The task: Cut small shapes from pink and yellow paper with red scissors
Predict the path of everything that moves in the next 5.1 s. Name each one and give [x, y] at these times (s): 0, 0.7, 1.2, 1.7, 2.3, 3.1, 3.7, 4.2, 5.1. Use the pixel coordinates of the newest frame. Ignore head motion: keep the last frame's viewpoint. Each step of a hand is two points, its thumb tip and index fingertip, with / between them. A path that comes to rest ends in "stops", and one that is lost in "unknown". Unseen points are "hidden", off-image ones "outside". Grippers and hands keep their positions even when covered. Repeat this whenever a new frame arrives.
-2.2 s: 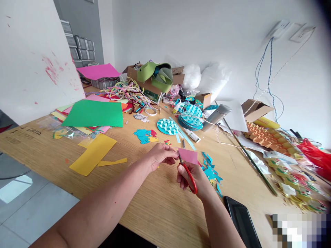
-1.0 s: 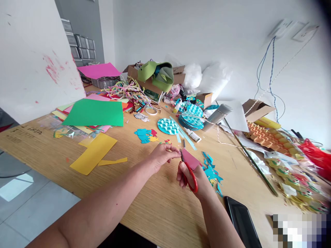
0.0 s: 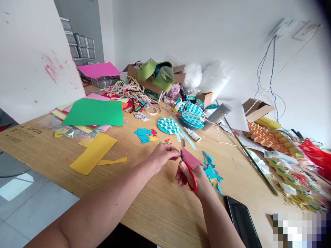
red-handled scissors: [187, 168] [187, 168] [188, 169] [207, 164] [201, 164] [192, 167] [200, 164] [188, 168] [186, 169]
small pink paper piece: [190, 159] [190, 160] [191, 158] [182, 154] [184, 161] [179, 170] [182, 169] [178, 154] [179, 153]
left hand: [183, 153]/[180, 155] [183, 154]/[180, 155] [182, 153]/[179, 154] [177, 149]/[174, 150] [183, 158]/[180, 156] [179, 164]/[180, 166] [185, 162]/[183, 163] [179, 149]/[177, 149] [181, 149]/[178, 150]
right hand: [178, 163]/[178, 176] [177, 164]/[179, 176] [176, 166]/[180, 176] [198, 152]/[194, 158] [184, 158]/[191, 159] [180, 161]/[186, 161] [185, 157]/[189, 161] [176, 163]/[180, 172] [175, 163]/[176, 173]

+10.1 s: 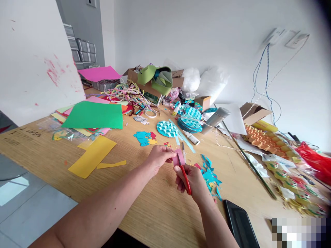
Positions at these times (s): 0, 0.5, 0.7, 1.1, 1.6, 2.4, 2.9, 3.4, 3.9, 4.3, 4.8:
red-handled scissors: [184, 173] [184, 173] [184, 173] [184, 173] [184, 173] [185, 174] [185, 174] [185, 174] [185, 174] [185, 174] [208, 166]
small pink paper piece: [178, 158] [178, 158] [178, 158] [178, 158] [178, 158] [178, 158] [178, 159] [178, 159] [178, 159] [178, 159] [179, 165]
left hand: [179, 153]/[176, 154] [179, 154]/[177, 154] [178, 154]/[177, 155] [178, 153]/[176, 155] [178, 154]/[177, 155] [178, 154]/[176, 155] [179, 154]/[176, 155] [178, 154]/[176, 155] [178, 154]/[177, 156] [178, 154]/[176, 155] [180, 161]/[178, 161]
right hand: [171, 167]/[177, 178] [171, 167]/[177, 178] [171, 167]/[177, 179] [171, 167]/[177, 179] [171, 167]/[177, 180] [172, 167]/[177, 180] [171, 167]/[178, 179] [171, 168]/[177, 180] [172, 168]/[178, 180] [171, 169]/[178, 180] [199, 154]/[192, 163]

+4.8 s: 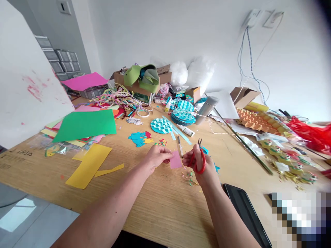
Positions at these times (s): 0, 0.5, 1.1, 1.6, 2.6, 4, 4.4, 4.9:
red-handled scissors: [202, 156] [190, 159] [193, 157] [192, 157] [193, 158] [196, 157] [192, 159] [189, 160]
small pink paper piece: [175, 160] [176, 159] [182, 153] [181, 151] [174, 159] [177, 157] [173, 151] [170, 149]
left hand: [175, 155]/[174, 156] [178, 156]/[176, 157] [161, 160]/[161, 163] [148, 161]/[151, 167] [179, 158]/[174, 157] [179, 164]/[174, 157] [177, 157]/[175, 157] [176, 157]/[174, 158]
right hand: [192, 146]/[188, 155] [177, 158]/[181, 160] [184, 154]/[187, 156] [184, 154]/[187, 156] [179, 152]/[182, 154] [181, 153]/[186, 152] [177, 156]/[182, 155] [174, 158]/[178, 159]

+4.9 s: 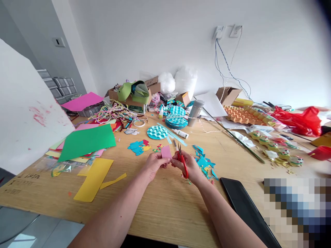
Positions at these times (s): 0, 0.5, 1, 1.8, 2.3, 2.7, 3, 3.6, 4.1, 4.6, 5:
red-handled scissors: [183, 160] [182, 157] [183, 161] [173, 168] stops
small pink paper piece: [166, 152] [160, 148] stops
left hand: [172, 159]/[171, 160] [168, 154]/[167, 153] stops
right hand: [169, 160]/[174, 160] [169, 155]/[171, 157] [172, 157]/[173, 161] [163, 166]/[169, 173] [164, 165]/[169, 172] [164, 162]/[167, 171] [164, 163]/[168, 172] [165, 162]/[168, 172] [165, 163]/[168, 173] stops

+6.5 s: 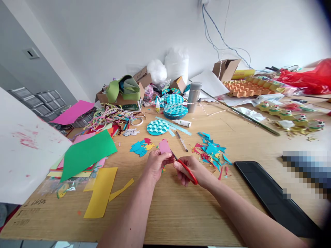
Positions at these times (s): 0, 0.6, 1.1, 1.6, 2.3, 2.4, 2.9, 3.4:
small pink paper piece: [164, 147] [165, 147] [166, 146] [169, 146] [170, 147] [170, 147] [172, 148] [175, 147]

